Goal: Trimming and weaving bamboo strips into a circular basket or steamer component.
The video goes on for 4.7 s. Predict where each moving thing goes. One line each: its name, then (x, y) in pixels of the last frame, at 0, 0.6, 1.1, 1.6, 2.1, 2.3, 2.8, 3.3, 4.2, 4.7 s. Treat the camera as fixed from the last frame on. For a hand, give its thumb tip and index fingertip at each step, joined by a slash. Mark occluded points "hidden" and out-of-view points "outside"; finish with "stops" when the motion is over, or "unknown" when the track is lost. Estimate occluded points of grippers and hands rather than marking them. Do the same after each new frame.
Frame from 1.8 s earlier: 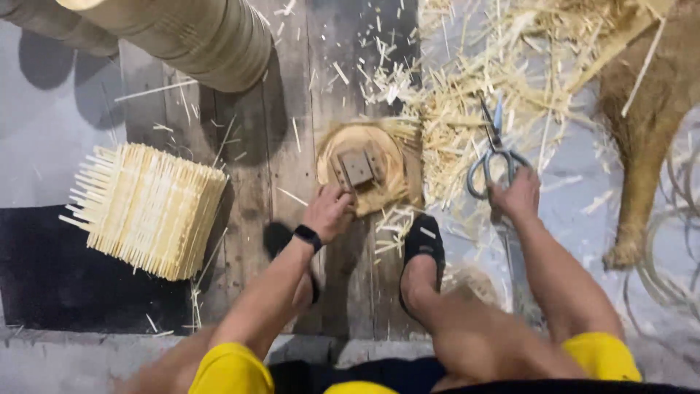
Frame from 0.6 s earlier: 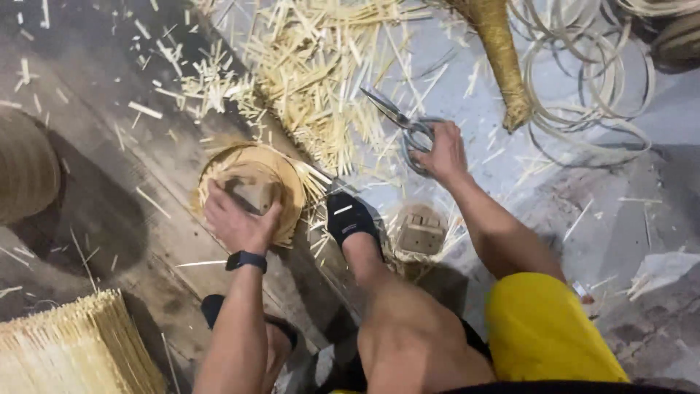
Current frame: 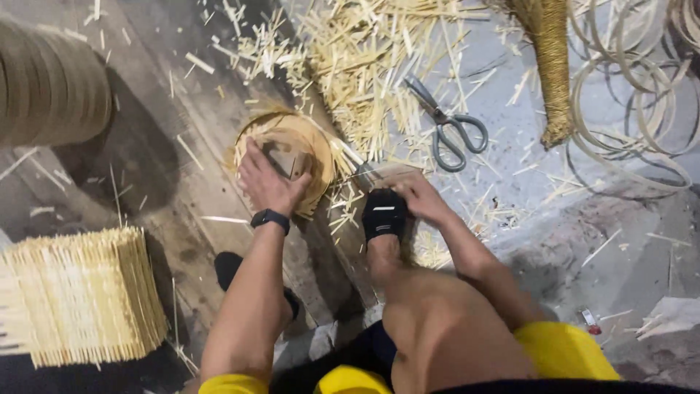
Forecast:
large metal scissors: (444, 121) (432, 133) (431, 134) (381, 150) (351, 123) (326, 125) (327, 129) (343, 122) (350, 132) (320, 130)
round wooden mold with block base: (284, 162) (276, 163) (282, 159) (278, 164) (285, 167) (289, 171) (282, 176) (293, 171) (288, 174) (289, 178)
round woven bamboo tray: (284, 162) (276, 163) (280, 160) (278, 164) (285, 167) (289, 171) (283, 178) (291, 172) (286, 175) (289, 178)
left hand: (306, 176)/(246, 138) (300, 172)/(238, 139) (310, 173)/(250, 136) (312, 177)/(252, 142) (309, 185)/(263, 141) (310, 192)/(268, 142) (307, 204)/(270, 149) (298, 192)/(261, 148) (317, 167)/(275, 149) (321, 186)/(297, 151)
right hand: (402, 184)/(396, 176) (433, 158)/(458, 133) (443, 169)/(458, 151) (380, 164)/(398, 152) (371, 129)/(381, 115) (355, 129)/(367, 112) (354, 134)/(364, 116) (366, 126)/(375, 110) (363, 145)/(382, 122) (343, 141)/(358, 114)

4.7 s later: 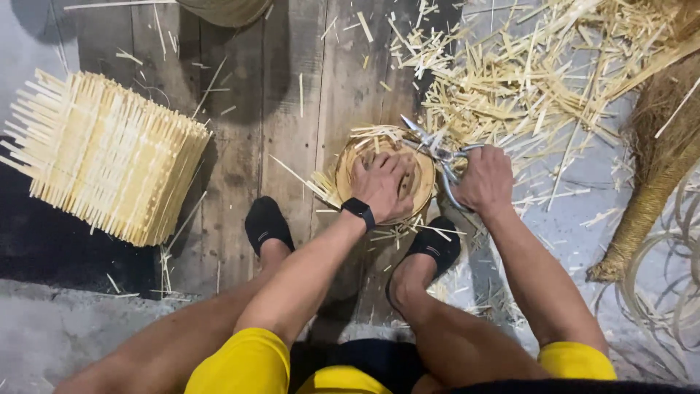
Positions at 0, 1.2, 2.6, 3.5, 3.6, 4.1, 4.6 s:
large metal scissors: (435, 152) (459, 158) (451, 148) (498, 138) (481, 148) (470, 149) (538, 148)
pile of bamboo offcuts: (509, 88) (509, 88) (509, 88) (509, 88) (515, 91) (517, 92) (522, 83)
left hand: (409, 199)/(408, 158) (399, 201)/(394, 152) (395, 221)/(417, 170) (384, 220)/(400, 204) (386, 223)/(400, 208) (383, 220)/(395, 214) (399, 215)/(390, 211)
right hand: (444, 173)/(473, 159) (448, 173)/(476, 161) (470, 168)/(478, 158) (479, 162)/(500, 163) (468, 164)/(494, 162) (465, 176)/(477, 173) (519, 147)/(538, 156)

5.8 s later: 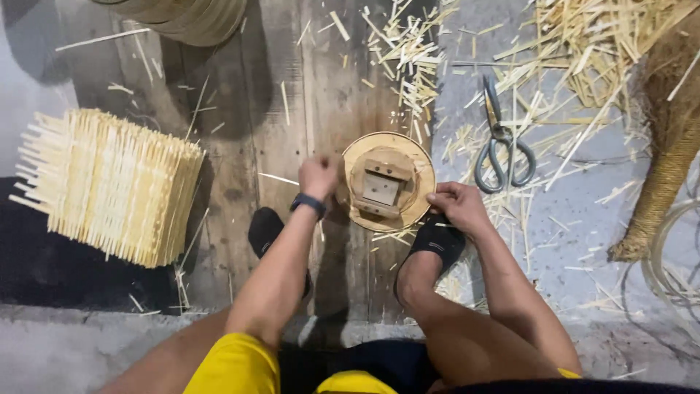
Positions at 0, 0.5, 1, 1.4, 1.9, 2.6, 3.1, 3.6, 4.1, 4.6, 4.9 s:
round wooden mold with block base: (387, 182) (388, 182) (387, 169) (385, 177) (379, 192) (509, 174) (506, 180) (507, 180) (479, 170) (382, 163) (379, 160)
round woven bamboo tray: (387, 182) (388, 186) (387, 170) (385, 178) (381, 186) (370, 164) outside hidden hidden hidden hidden
square woven bamboo mat: (105, 184) (105, 184) (105, 184) (105, 184) (105, 184) (105, 184) (105, 184) (105, 184) (105, 184) (105, 184) (90, 192)
left hand: (337, 155)/(333, 155) (345, 180)/(346, 177) (361, 201)/(363, 192) (335, 182)/(348, 180) (324, 172)/(337, 172) (389, 224)/(392, 201) outside outside (183, 10)/outside (284, 162)/(265, 132) (164, 204)/(144, 196)
right hand: (430, 197)/(433, 194) (440, 188)/(436, 189) (426, 188)/(425, 194) (371, 213)/(374, 150) (371, 225)/(369, 173) (487, 177)/(545, 154) (484, 182)/(548, 160) (486, 184)/(541, 165) (476, 176)/(526, 148) (416, 178)/(412, 177) (426, 191)/(417, 197)

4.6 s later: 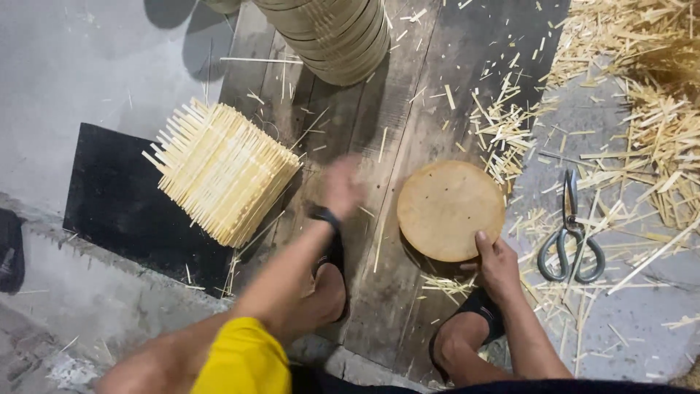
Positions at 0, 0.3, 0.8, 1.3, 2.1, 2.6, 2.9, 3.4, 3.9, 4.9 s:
square woven bamboo mat: (218, 169) (211, 165) (243, 126) (459, 206) (446, 203) (449, 196) stops
bunch of thin bamboo rings: outside outside outside outside outside outside outside outside (649, 382) (649, 382)
left hand: (363, 186)/(358, 157) (252, 192)/(238, 182) (262, 141)/(265, 142) (439, 258)/(443, 232) (388, 204)/(369, 189) (359, 187)/(328, 163) (349, 192)/(325, 171) (348, 201)/(329, 180) (322, 205)/(301, 188) (320, 169)/(314, 149)
right hand: (481, 231)/(474, 231) (484, 247)/(472, 251) (497, 245)/(484, 249) (491, 230)/(499, 229) outside outside outside (583, 369)/(595, 381) outside outside

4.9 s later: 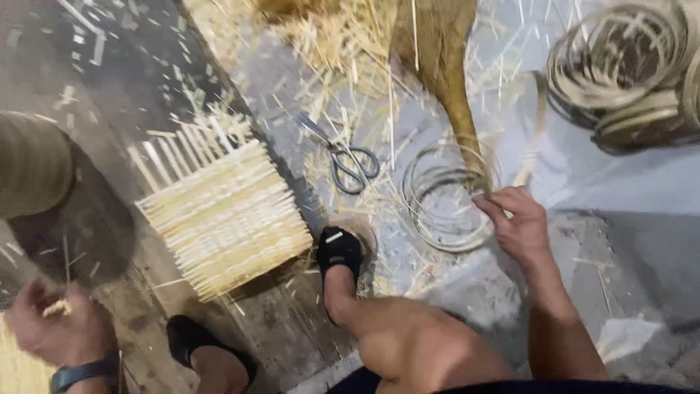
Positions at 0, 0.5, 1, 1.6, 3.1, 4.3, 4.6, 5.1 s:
square woven bamboo mat: (223, 217) (223, 217) (223, 217) (223, 217) (223, 217) (214, 216) (221, 196) (229, 233)
flat bamboo strip hoop: (533, 137) (309, 253) (265, 325) (220, 244) (235, 215) (234, 219) (229, 202) (235, 232)
left hand: (76, 301)/(46, 291) (187, 261)/(204, 231) (170, 228)/(227, 260) (102, 248)/(134, 244) (187, 241)/(181, 238) (189, 198)/(174, 188) (196, 177)/(201, 171) (197, 183)/(202, 184)
right hand: (481, 202)/(483, 200) (307, 236)/(313, 185) (208, 284)/(182, 282) (261, 149)/(265, 171) (272, 190)/(276, 181) (228, 257)/(219, 216) (227, 271)/(207, 244) (217, 179)/(217, 181)

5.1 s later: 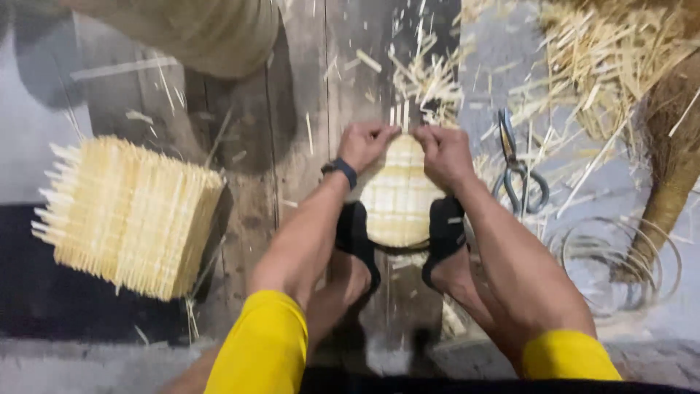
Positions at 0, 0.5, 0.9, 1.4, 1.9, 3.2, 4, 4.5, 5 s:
large metal scissors: (514, 165) (514, 165) (514, 165) (506, 167) (507, 203) (487, 175) (511, 189) (481, 183) (490, 177)
round wooden mold with block base: hidden (397, 186) (395, 202) (395, 187) (403, 187) (409, 184) (412, 188) (409, 187) (408, 182)
square woven bamboo mat: (400, 188) (401, 195) (401, 214) (408, 191) (415, 191) (420, 185) stops
left hand: (393, 123)/(391, 125) (403, 149)/(397, 120) (381, 242)/(397, 235) (425, 191)/(370, 160) (416, 210)/(410, 168) (435, 209)/(386, 155) (407, 214)/(408, 161) (393, 213)/(402, 156) (425, 210)/(392, 151)
right hand: (420, 131)/(414, 132) (587, 123)/(578, 126) (517, 217)/(519, 209) (493, 200)/(506, 188) (486, 218)/(502, 198) (488, 190)/(502, 182) (498, 201)/(527, 189) (481, 192)/(500, 182) (497, 186)/(503, 181)

